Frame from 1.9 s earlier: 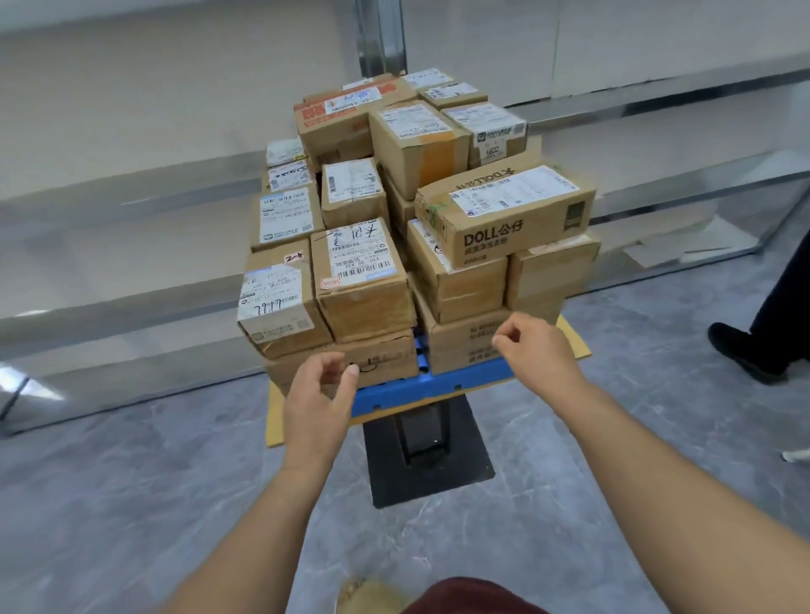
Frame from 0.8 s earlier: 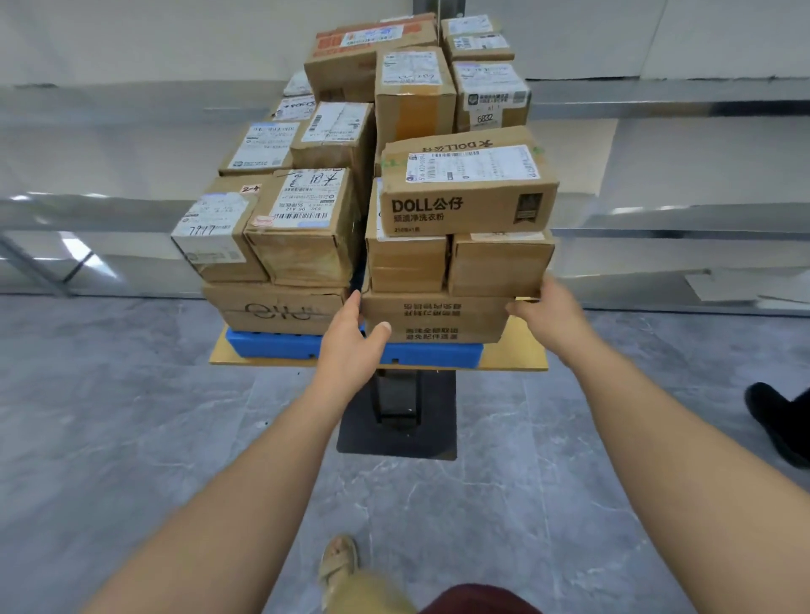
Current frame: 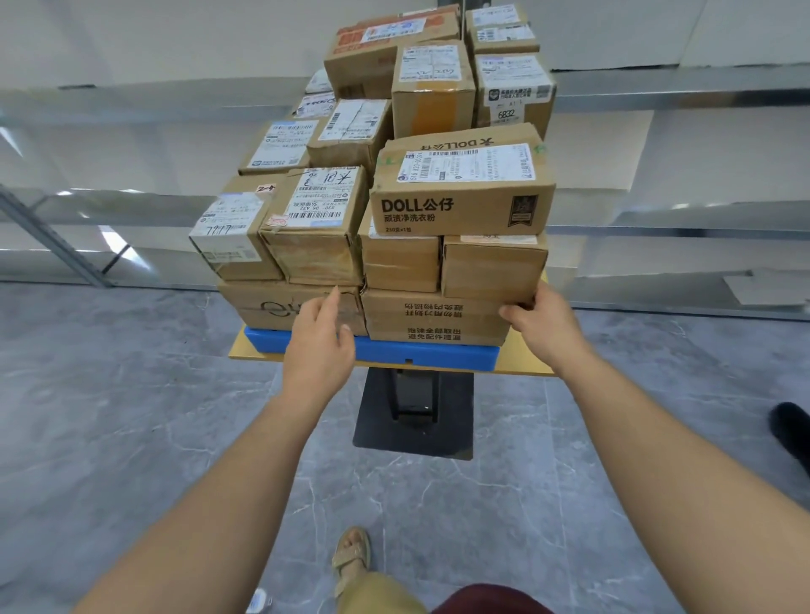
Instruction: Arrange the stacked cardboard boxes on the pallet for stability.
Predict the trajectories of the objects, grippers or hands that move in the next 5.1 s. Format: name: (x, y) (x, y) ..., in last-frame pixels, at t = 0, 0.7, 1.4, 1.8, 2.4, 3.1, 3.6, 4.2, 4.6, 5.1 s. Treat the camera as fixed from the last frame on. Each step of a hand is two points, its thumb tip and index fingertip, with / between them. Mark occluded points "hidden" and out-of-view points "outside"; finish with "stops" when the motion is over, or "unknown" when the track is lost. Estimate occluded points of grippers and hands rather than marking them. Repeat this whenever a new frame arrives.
left hand: (342, 320)/(330, 282) (189, 204)/(144, 190) (213, 228)/(222, 233) (220, 226)/(233, 234) (216, 225)/(227, 235) (188, 208)/(155, 211) (390, 209)/(357, 154) (386, 172)/(368, 150) (462, 103)/(443, 61) (567, 81)/(520, 51)
right hand: (501, 304)/(508, 282) (499, 283)/(514, 253) (488, 289)/(505, 254) (496, 293)/(511, 258) (488, 288)/(504, 256) (506, 292)/(526, 249) (537, 278)/(524, 248) (575, 203)/(547, 178) (573, 173)/(570, 157) (560, 185)/(553, 167)

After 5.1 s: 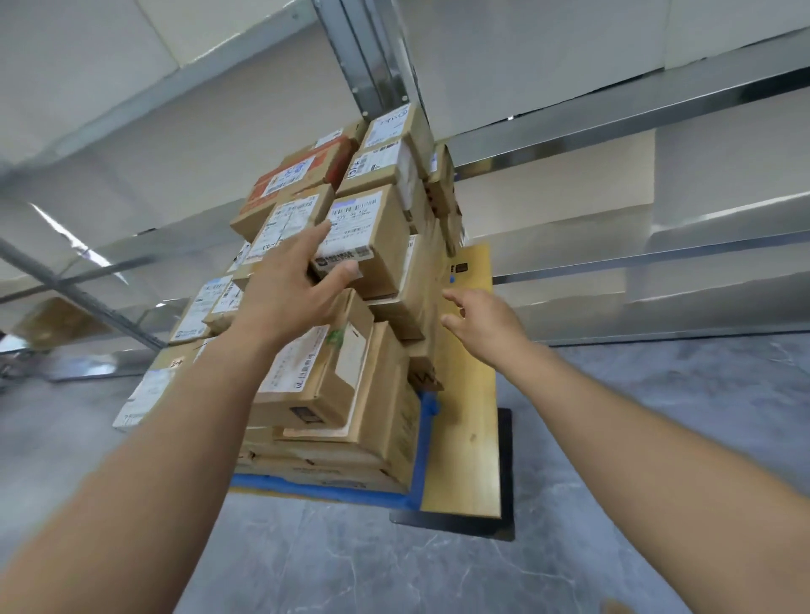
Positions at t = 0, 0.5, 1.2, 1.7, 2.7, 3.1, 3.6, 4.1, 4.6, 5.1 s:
cardboard box printed with KS letters: (427, 361) (427, 361) (433, 337) (421, 342) stops
left hand: (356, 257)/(333, 219) (353, 257)/(339, 246) (353, 241)/(337, 233) (350, 239)/(323, 236) (390, 184)/(355, 169) (398, 174)/(374, 170) (387, 177)/(361, 171) (384, 175)/(361, 173) (405, 129)/(371, 122) (408, 132)/(384, 129)
right hand: (442, 312)/(443, 285) (415, 308)/(421, 275) (439, 339)/(444, 314) (421, 339)/(426, 315) (444, 260)/(443, 253) (446, 263)/(433, 252) (444, 271)/(426, 259) (436, 267)/(424, 260) (462, 211)/(457, 218) (441, 198)/(449, 209)

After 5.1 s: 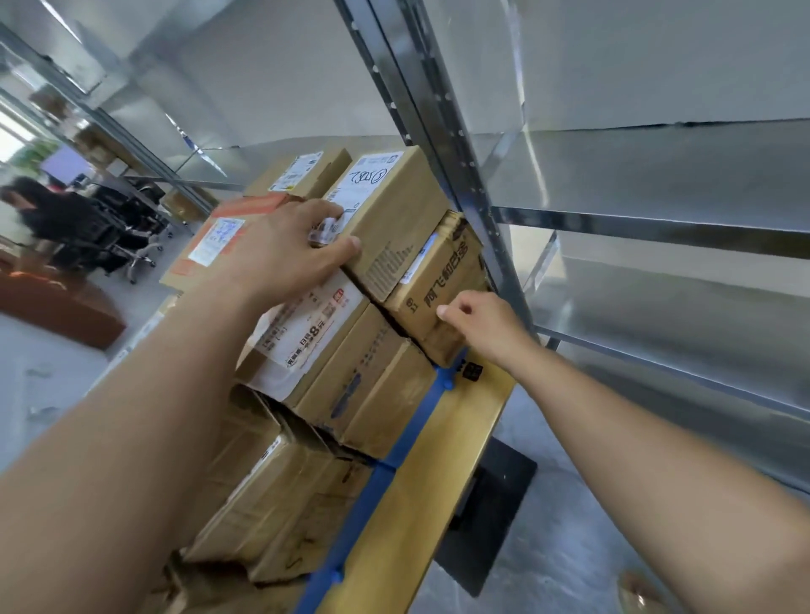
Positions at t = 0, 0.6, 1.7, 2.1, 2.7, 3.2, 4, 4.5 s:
left hand: (361, 233)/(342, 202) (360, 233)/(343, 206) (362, 237)/(334, 197) (340, 260)/(326, 215) (322, 299)/(299, 235) (291, 336)/(279, 269) (140, 512)/(161, 419) (59, 605)/(63, 490)
right hand: (438, 305)/(448, 321) (448, 274)/(457, 250) (454, 275)/(472, 263) (415, 330)/(421, 348) (408, 376)/(428, 387) (376, 394)/(393, 409) (304, 481)/(315, 504) (291, 522)/(298, 544)

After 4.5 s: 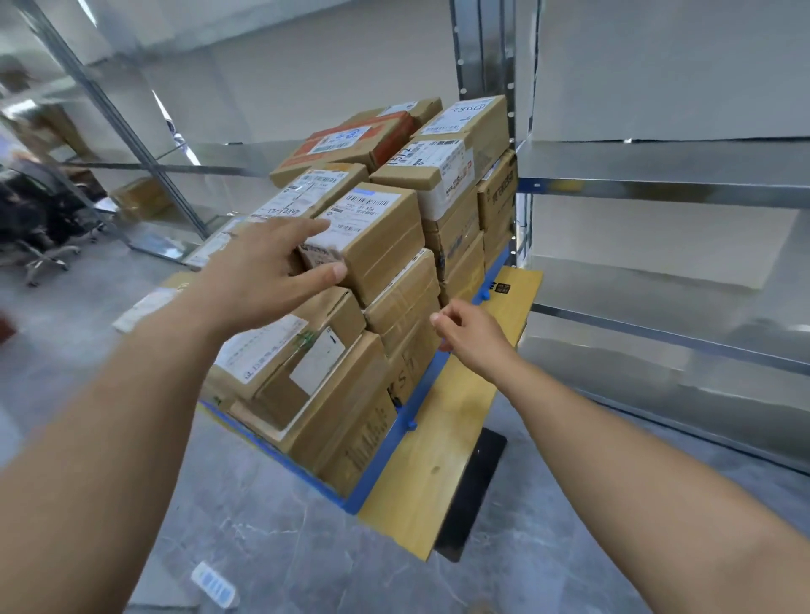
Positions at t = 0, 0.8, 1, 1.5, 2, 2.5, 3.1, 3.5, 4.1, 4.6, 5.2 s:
left hand: (350, 265)/(329, 212) (297, 380)/(279, 312) (283, 376)/(263, 303) (271, 480)/(221, 445) (334, 469)/(276, 437) (329, 503)/(270, 455) (229, 552)/(174, 511) (104, 522)/(55, 488) outside (12, 397)/outside (50, 336)/(23, 320)
right hand: (433, 311)/(437, 327) (359, 387)/(375, 401) (367, 402)/(381, 421) (371, 425)/(376, 416) (339, 432)/(368, 398) (350, 477)/(360, 462) (242, 555)/(258, 531) (112, 524)/(131, 488) (18, 483)/(37, 450) (19, 389)/(32, 371) (73, 353)/(71, 343)

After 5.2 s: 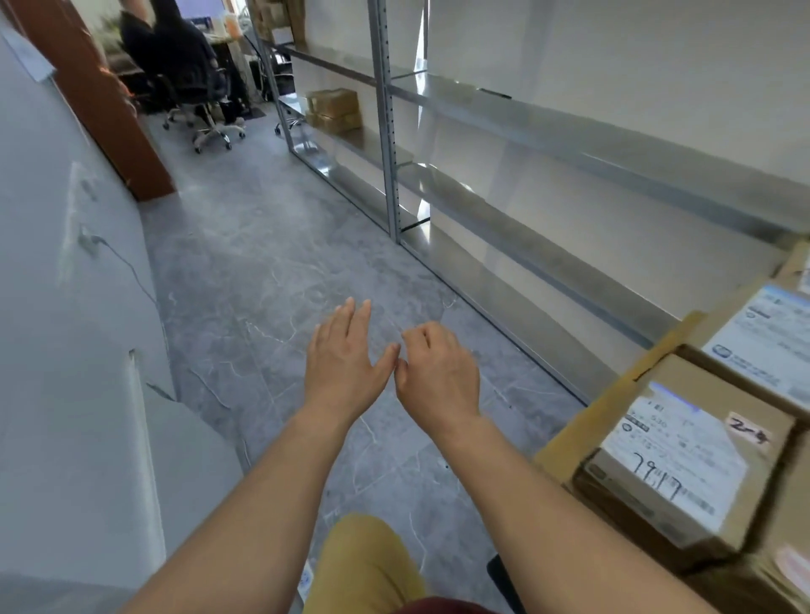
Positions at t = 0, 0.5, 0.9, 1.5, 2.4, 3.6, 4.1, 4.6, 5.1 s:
left hand: (393, 337)/(360, 292) (451, 281)/(442, 243) (468, 241)/(471, 208) (584, 237)/(611, 205) (799, 202)/outside outside outside outside (783, 215)/outside
right hand: (402, 368)/(410, 357) (472, 318)/(483, 296) (477, 281)/(495, 261) (579, 273)/(598, 259) (768, 241)/(797, 237) (809, 247)/outside outside (803, 250)/outside (742, 265)/outside

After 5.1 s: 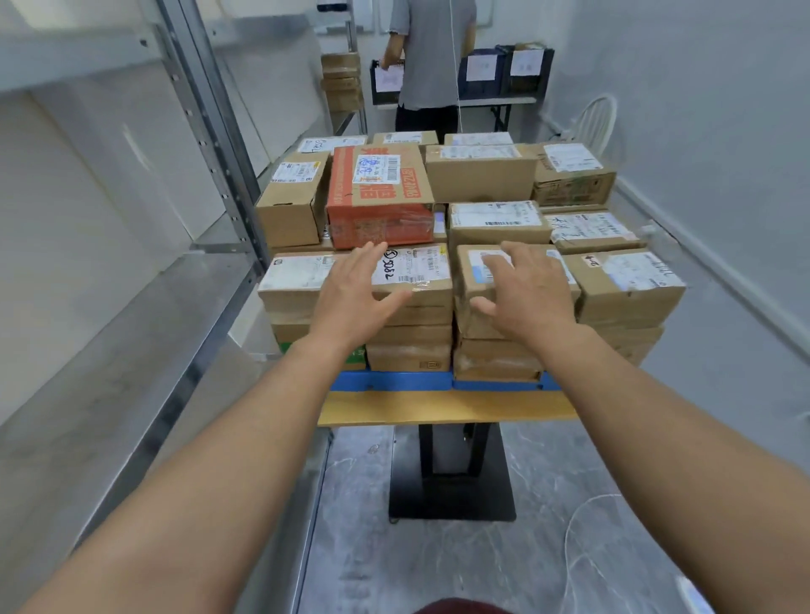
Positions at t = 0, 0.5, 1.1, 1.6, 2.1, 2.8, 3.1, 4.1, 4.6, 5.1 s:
long cardboard box with black scribble: (629, 344) (629, 344) (629, 344) (629, 344) (629, 344) (629, 344) (629, 344) (606, 350) stops
left hand: (409, 283)/(382, 235) (476, 297)/(478, 263) (461, 352)/(451, 345) (485, 377)/(473, 366) (480, 369)/(468, 355) (558, 371)/(542, 355) (580, 361)/(554, 333) (550, 318)/(539, 298) (604, 297)/(582, 264) (610, 253)/(585, 230)
right hand: (473, 295)/(486, 254) (507, 296)/(502, 264) (523, 366)/(534, 364) (528, 368)/(533, 367) (527, 362)/(527, 360) (633, 390)/(637, 387) (670, 363)/(678, 351) (644, 341)/(629, 319) (643, 332)/(623, 303) (657, 271)/(644, 279)

